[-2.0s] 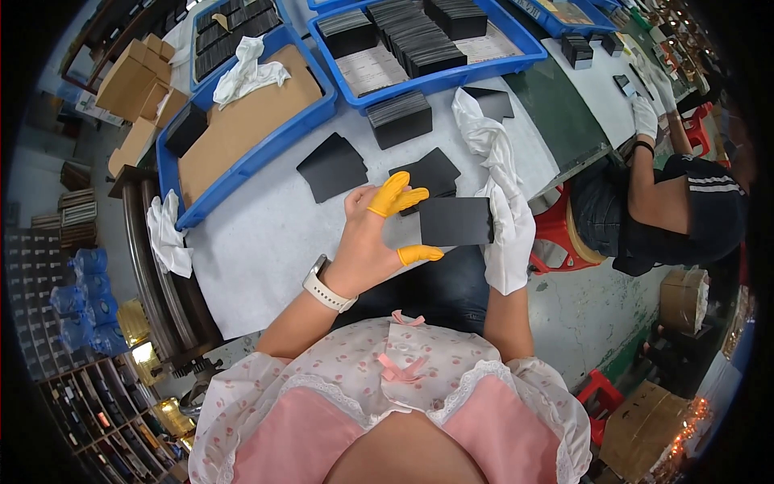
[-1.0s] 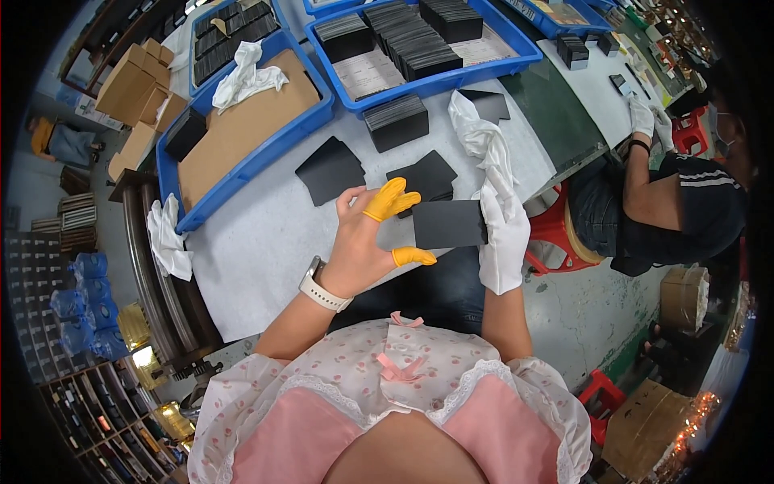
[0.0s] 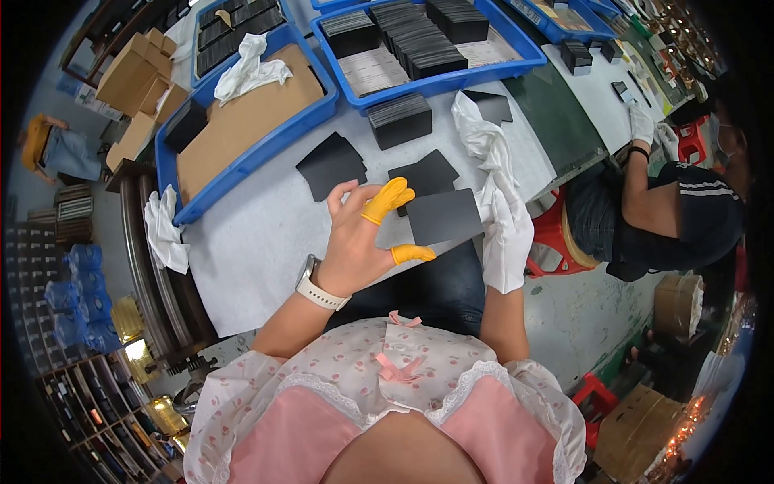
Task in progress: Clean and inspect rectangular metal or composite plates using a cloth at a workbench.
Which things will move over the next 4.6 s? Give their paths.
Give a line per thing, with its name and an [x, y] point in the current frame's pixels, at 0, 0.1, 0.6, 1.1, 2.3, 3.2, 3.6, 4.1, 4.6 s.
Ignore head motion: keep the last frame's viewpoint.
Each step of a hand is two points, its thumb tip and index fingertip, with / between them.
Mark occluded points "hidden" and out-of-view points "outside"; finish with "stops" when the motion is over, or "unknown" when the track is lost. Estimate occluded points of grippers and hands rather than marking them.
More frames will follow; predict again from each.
black rectangular plate: [444, 217] [442, 217] [433, 206] [450, 209] [434, 219] [424, 209] [426, 208] [433, 212] [412, 228]
left hand: [415, 252]/[393, 182] [416, 248]/[392, 182] [411, 237]/[383, 174] [426, 256]/[410, 199] [405, 250]/[369, 177] [400, 246]/[356, 170] [400, 242]/[360, 170] [408, 253]/[403, 192] [387, 256]/[381, 176]
right hand: [492, 185]/[488, 166] [493, 184]/[489, 166] [465, 194]/[476, 170] [431, 207]/[453, 167] [484, 204]/[489, 183] [482, 221]/[487, 178] [469, 217]/[470, 175] [389, 231]/[388, 213] [478, 170]/[467, 178]

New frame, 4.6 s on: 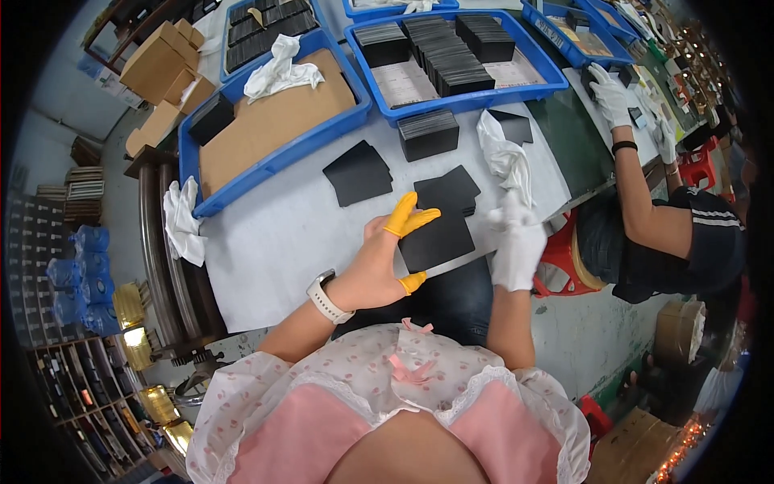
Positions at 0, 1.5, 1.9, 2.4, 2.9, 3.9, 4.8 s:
black rectangular plate: [435, 241] [444, 262] [441, 265] [439, 246] [454, 208] [440, 247] [415, 231]
left hand: [408, 266]/[410, 188] [426, 283]/[411, 197] [421, 287]/[420, 222] [416, 268]/[407, 217] [430, 266]/[414, 197] [431, 267]/[414, 206] [385, 243]/[364, 176]
right hand: [500, 191]/[489, 197] [428, 230]/[435, 218] [434, 220]/[434, 204] [487, 205]/[500, 187] [420, 223]/[422, 201] [446, 215]/[465, 182] [429, 211]/[449, 169]

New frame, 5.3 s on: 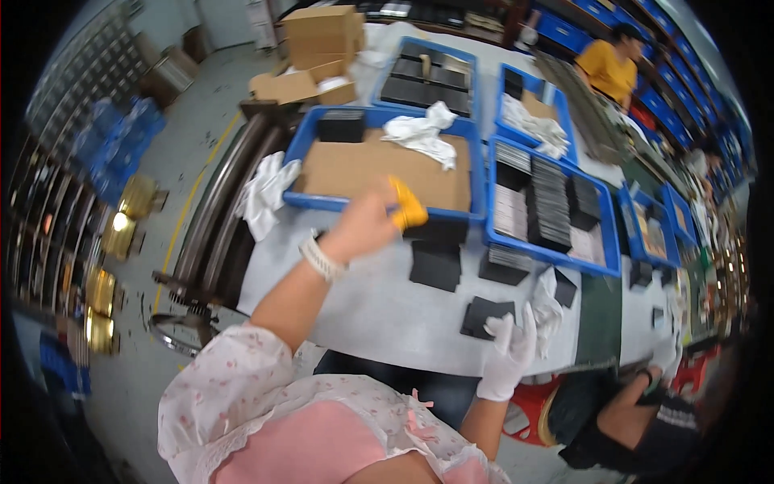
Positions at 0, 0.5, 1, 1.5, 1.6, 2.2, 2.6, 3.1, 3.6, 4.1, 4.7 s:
black rectangular plate: [437, 227] [344, 141] [338, 136] [332, 135] [335, 135] [335, 131] [332, 131] hidden hidden hidden hidden
black rectangular plate: [489, 317] [489, 317] [489, 317] [489, 317] [489, 317] [489, 317] [489, 317] [489, 317] [486, 320] [487, 314] [493, 351]
left hand: [401, 210]/[397, 202] [301, 121]/[308, 124] [316, 125]/[316, 126] [307, 117]/[307, 112] [312, 115]/[312, 109] [337, 133]/[309, 115] [336, 131]/[311, 116] [406, 130]/[385, 91] [463, 337]/[471, 292] [464, 324]/[474, 284] [462, 359]/[482, 310]
right hand: [494, 317]/[513, 300] [496, 334]/[508, 320] [498, 332]/[507, 320] [486, 331]/[496, 321] [486, 331]/[496, 322] [487, 329]/[498, 320] [487, 332]/[498, 322] [519, 341]/[531, 329] [524, 343]/[531, 328] [529, 344]/[530, 328] [527, 338]/[546, 324]

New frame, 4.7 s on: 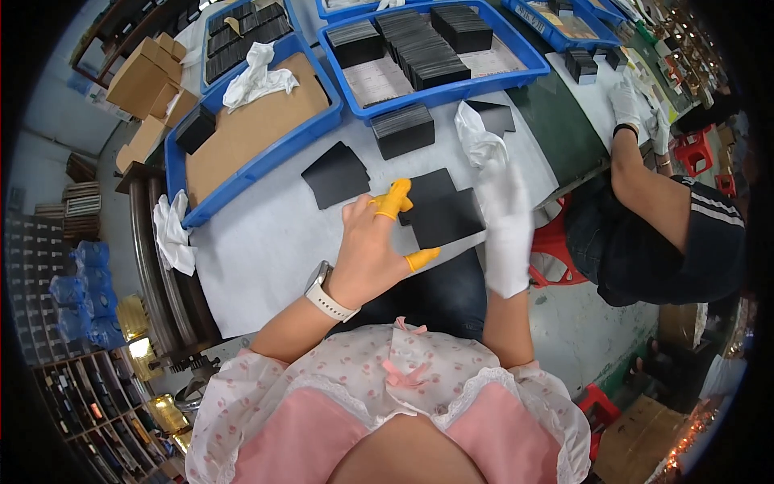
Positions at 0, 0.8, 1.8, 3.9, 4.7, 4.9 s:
black rectangular plate: [445, 218] [445, 227] [442, 224] [449, 239] [345, 183] hidden
small stack of black plates: [335, 174] [335, 174] [335, 174] [335, 174] [348, 183] [346, 187]
left hand: [419, 245]/[398, 181] [418, 254]/[398, 187] [415, 250]/[395, 188] [424, 266]/[405, 187] [337, 203]/[318, 159] [338, 203]/[325, 163]
right hand: [480, 181]/[497, 155] [504, 202]/[497, 193] [490, 241]/[511, 184] [497, 201]/[490, 189] [493, 200]/[483, 193] [484, 202]/[474, 193]

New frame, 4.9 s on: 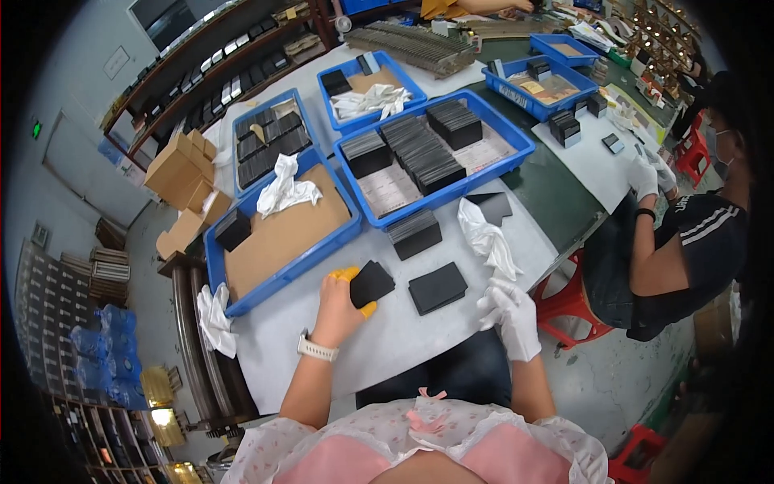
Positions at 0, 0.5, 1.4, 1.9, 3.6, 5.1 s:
small stack of black plates: [371, 284] [370, 297] hidden hidden [395, 211] hidden
black rectangular plate: [437, 287] [437, 287] [437, 287] [437, 287] [464, 289] [470, 312]
left hand: [365, 299]/[351, 265] [369, 297]/[361, 282] [343, 280]/[328, 267] [339, 279]/[326, 265] [437, 309]/[416, 267] [452, 335]/[434, 287]
right hand: [489, 283]/[481, 276] [383, 293]/[368, 279] [367, 204]/[389, 203] [356, 199]/[383, 203] [481, 289]/[450, 285] [514, 278]/[522, 264]

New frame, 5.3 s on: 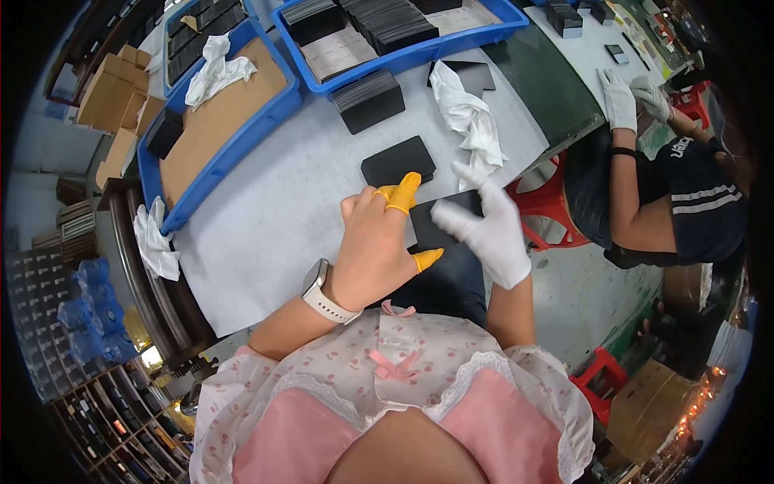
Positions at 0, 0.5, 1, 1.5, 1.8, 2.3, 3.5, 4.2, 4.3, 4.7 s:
black rectangular plate: [444, 220] [447, 217] [443, 203] [433, 198] [438, 202] [449, 211] [423, 208] [425, 199] [430, 201] [431, 205]
left hand: [420, 244]/[406, 177] [416, 240]/[404, 173] [423, 241]/[412, 177] [414, 233]/[398, 174] [416, 234]/[398, 172] [420, 240]/[392, 173] [411, 241]/[392, 188] [408, 236]/[376, 184] [409, 237]/[380, 184] [408, 240]/[366, 175]
right hand: [451, 183]/[460, 153] [483, 173]/[484, 156] [425, 188]/[456, 153] [415, 188]/[451, 141] [433, 193]/[462, 143] [519, 169]/[524, 152] [413, 189]/[434, 146] [463, 173]/[487, 147] [432, 189]/[465, 151] [519, 172]/[520, 156]

